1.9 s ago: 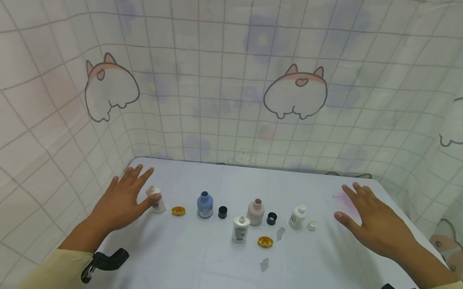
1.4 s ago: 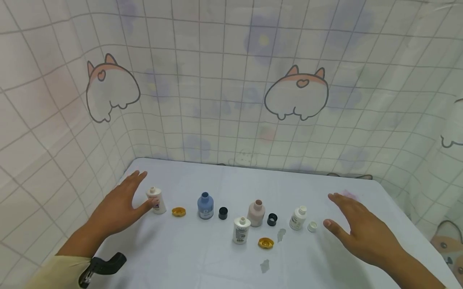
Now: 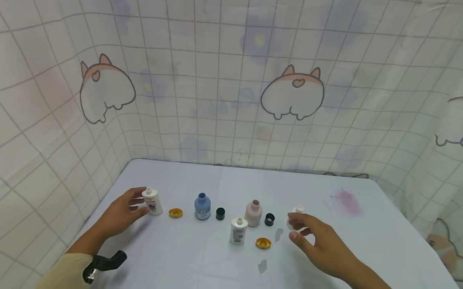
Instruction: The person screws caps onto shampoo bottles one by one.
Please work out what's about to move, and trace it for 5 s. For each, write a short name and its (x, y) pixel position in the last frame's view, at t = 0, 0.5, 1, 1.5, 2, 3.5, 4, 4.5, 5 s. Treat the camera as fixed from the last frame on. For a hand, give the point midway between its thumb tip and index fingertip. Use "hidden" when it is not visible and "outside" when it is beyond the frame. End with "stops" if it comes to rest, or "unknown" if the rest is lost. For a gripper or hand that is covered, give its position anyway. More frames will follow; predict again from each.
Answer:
right hand: (286, 223) (272, 228) (257, 233) (245, 236) (233, 243) (201, 237) (191, 231) (187, 226) (184, 223)

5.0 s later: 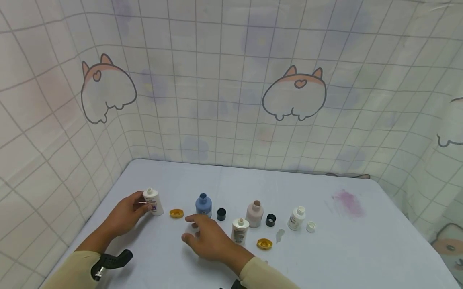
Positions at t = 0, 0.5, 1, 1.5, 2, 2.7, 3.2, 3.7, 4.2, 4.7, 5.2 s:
white oval shampoo bottle: (154, 203) (154, 203) (154, 203) (154, 203) (154, 203) (154, 202) (154, 202) (154, 202) (156, 204) (162, 208) (167, 213)
gold oval bottle cap: (176, 214) (176, 214) (176, 214) (176, 214) (176, 214) (175, 214) (173, 217) (172, 218) (174, 218) (178, 221) (190, 220)
left hand: (154, 198) (154, 198) (154, 197) (154, 198) (154, 198) (154, 198) (154, 197) (155, 198) (160, 201) (166, 206) (171, 210)
right hand: (185, 224) (183, 219) (180, 217) (176, 214) (174, 213) (177, 210) (174, 214) (173, 216) (175, 216) (178, 218) (189, 217)

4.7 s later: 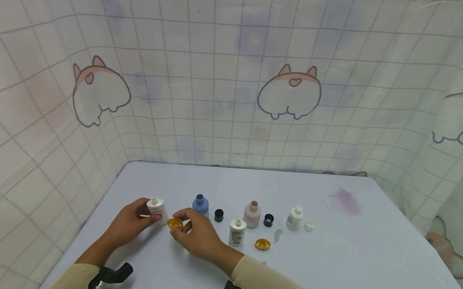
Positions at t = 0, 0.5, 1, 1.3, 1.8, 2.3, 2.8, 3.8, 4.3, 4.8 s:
white oval shampoo bottle: (158, 210) (163, 215) (174, 221) (181, 224) (190, 227) (200, 235) (208, 241) (227, 251) (235, 254) (239, 256)
gold oval bottle cap: (174, 223) (186, 222) (195, 220) (199, 219) (208, 218) (218, 224) (231, 229) (246, 237) (252, 241) (254, 243)
left hand: (162, 208) (168, 212) (177, 220) (184, 223) (193, 226) (202, 233) (210, 240) (226, 249) (235, 251) (239, 253)
right hand: (174, 221) (185, 219) (194, 217) (198, 216) (205, 213) (217, 220) (229, 227) (244, 233) (248, 236) (251, 238)

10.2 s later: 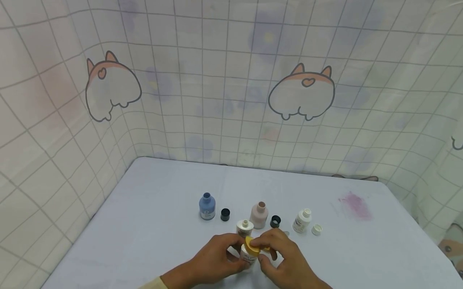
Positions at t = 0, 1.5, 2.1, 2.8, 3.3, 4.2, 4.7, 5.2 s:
white oval shampoo bottle: (247, 255) (248, 254) (250, 260) (248, 262) (248, 261) (250, 259) (247, 254) (237, 250)
gold oval bottle cap: (252, 246) (254, 246) (256, 255) (254, 255) (254, 254) (253, 249) (249, 244) (238, 240)
left hand: (250, 251) (251, 250) (252, 255) (252, 254) (249, 256) (249, 251) (246, 247) (236, 243)

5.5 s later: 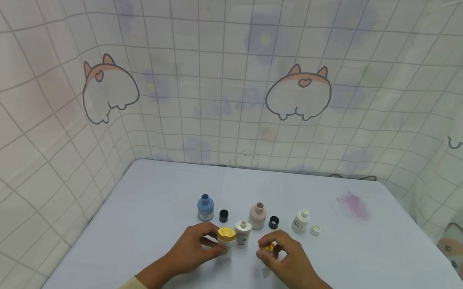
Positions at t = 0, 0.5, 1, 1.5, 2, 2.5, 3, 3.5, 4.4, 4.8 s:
white oval shampoo bottle: (226, 245) (208, 234) (194, 224) (186, 218) (179, 212) (172, 209) (166, 205) (162, 202) (158, 200) (159, 200)
gold oval bottle cap: (226, 234) (207, 222) (192, 212) (183, 205) (176, 199) (168, 196) (162, 192) (158, 190) (153, 187) (154, 187)
left hand: (226, 239) (209, 228) (194, 219) (186, 213) (179, 207) (173, 203) (167, 200) (163, 197) (158, 194) (156, 193)
right hand: (257, 244) (259, 244) (262, 242) (264, 242) (268, 241) stops

